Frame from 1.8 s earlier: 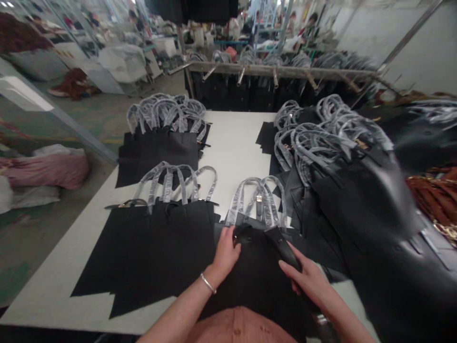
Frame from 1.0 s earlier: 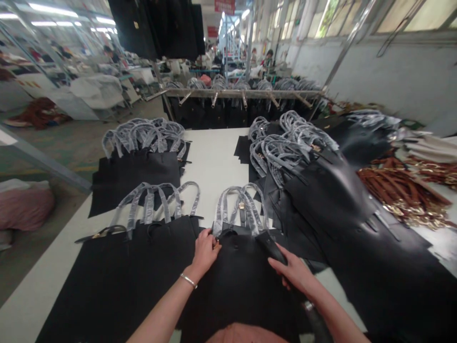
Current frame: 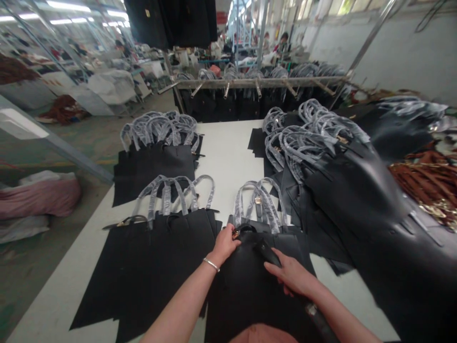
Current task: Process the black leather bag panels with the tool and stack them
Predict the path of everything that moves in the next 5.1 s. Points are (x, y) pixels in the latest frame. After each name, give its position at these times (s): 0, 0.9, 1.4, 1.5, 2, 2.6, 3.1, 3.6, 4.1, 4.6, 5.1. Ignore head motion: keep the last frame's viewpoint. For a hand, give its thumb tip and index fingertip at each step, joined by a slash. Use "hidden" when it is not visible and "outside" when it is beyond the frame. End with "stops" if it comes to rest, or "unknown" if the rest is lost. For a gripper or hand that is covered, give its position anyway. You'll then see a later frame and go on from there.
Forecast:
black vacuum nozzle tool: (271, 257) (333, 272) (320, 267) (312, 276) (297, 268) (294, 254) (276, 247) (288, 232) (282, 233) (257, 244) (252, 232)
black leather bag panel with wrapped handle: (256, 281) (203, 276) (271, 280) (265, 278) stops
left hand: (238, 242)/(235, 232) (245, 214)/(240, 201) (269, 263)/(273, 252) (263, 266)/(269, 255) (264, 267)/(268, 254) (262, 261)/(265, 250) (246, 254)/(249, 245) (241, 247)/(233, 238) (241, 248)/(230, 237) stops
right hand: (265, 259)/(266, 246) (328, 278)/(333, 266) (321, 280)/(320, 264) (314, 286)/(311, 270) (298, 276)/(298, 263) (291, 260)/(292, 247) (272, 249)/(274, 240) (283, 238)/(288, 230) (277, 238)/(281, 230) (254, 248)/(255, 238) (248, 235)/(251, 223)

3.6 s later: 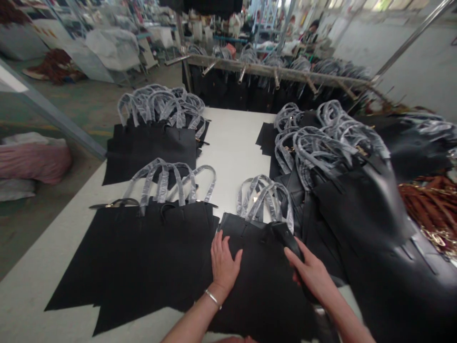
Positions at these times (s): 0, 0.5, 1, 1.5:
black vacuum nozzle tool: (289, 243) (283, 243) (255, 250) (252, 237)
right hand: (285, 250)/(288, 240) (278, 248)/(281, 238) (252, 255)/(252, 242) (248, 240)/(250, 227)

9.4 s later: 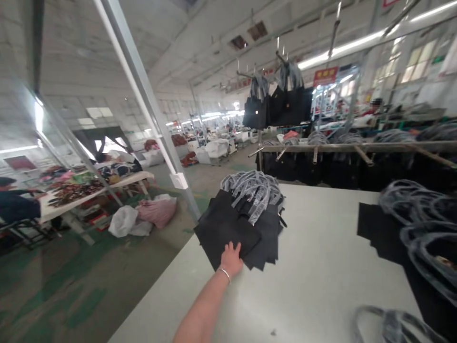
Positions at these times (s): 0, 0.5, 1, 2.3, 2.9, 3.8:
black leather bag panel with wrapped handle: (226, 229) (224, 263) stops
left hand: (242, 260)/(240, 244) (247, 261)/(241, 247) outside outside outside outside

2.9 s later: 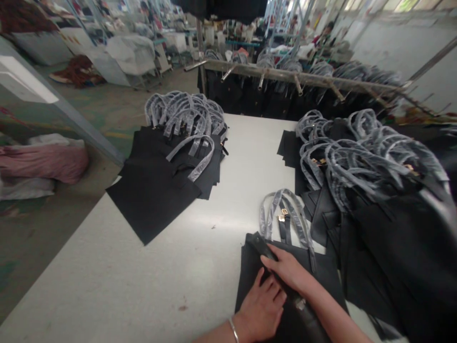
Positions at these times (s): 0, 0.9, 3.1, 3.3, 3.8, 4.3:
black vacuum nozzle tool: (319, 279) (346, 294) (351, 310) (328, 309) (320, 300) (327, 311)
black leather bag panel with wrapped handle: (284, 295) (284, 295) (301, 285) (297, 326) (295, 326) (290, 327)
left hand: (286, 312)/(287, 294) (257, 265)/(259, 252) (297, 254)/(281, 256) (291, 268)/(283, 272) (291, 278)/(291, 278) (302, 299)/(297, 290)

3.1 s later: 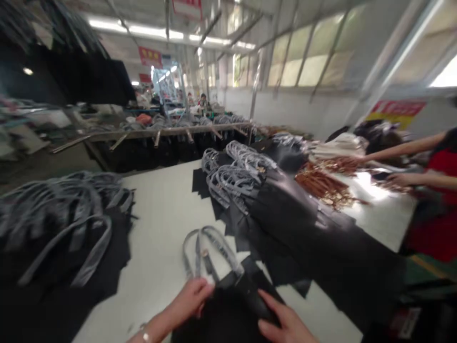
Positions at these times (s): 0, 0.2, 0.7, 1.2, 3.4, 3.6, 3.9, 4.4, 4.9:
black vacuum nozzle tool: (260, 305) (249, 322) (234, 322) (247, 325) (324, 314) (337, 317) (347, 328) (327, 329) (315, 320)
black leather bag panel with wrapped handle: (225, 319) outside outside outside (266, 309) outside outside outside outside
left hand: (214, 287)/(206, 301) (209, 310)/(211, 319) (212, 321)/(218, 319) (229, 336)/(227, 328) (243, 285)/(239, 278) (237, 290)/(231, 289) (232, 272)/(224, 276) (227, 273)/(221, 272) (231, 280)/(233, 280)
right hand: (261, 324)/(258, 295) (256, 340)/(250, 310) outside/(233, 317) outside/(252, 318) (322, 317)/(317, 300) (337, 334)/(335, 311) outside/(346, 320) outside/(327, 324) (309, 314)/(305, 314)

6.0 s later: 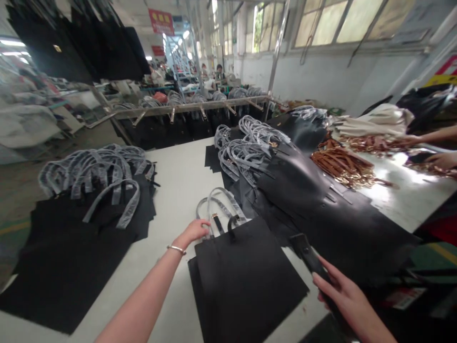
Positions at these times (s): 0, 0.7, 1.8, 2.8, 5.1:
black vacuum nozzle tool: (311, 260) (259, 245) (244, 250) (231, 267) hidden
black leather bag panel with wrapped handle: (248, 281) (236, 278) (236, 278) (236, 278) (228, 281)
left hand: (212, 228)/(213, 226) (237, 275)/(241, 260) unknown
right hand: (312, 273)/(313, 256) (258, 243)/(258, 244) (243, 252)/(244, 246) (229, 272)/(229, 263) unknown

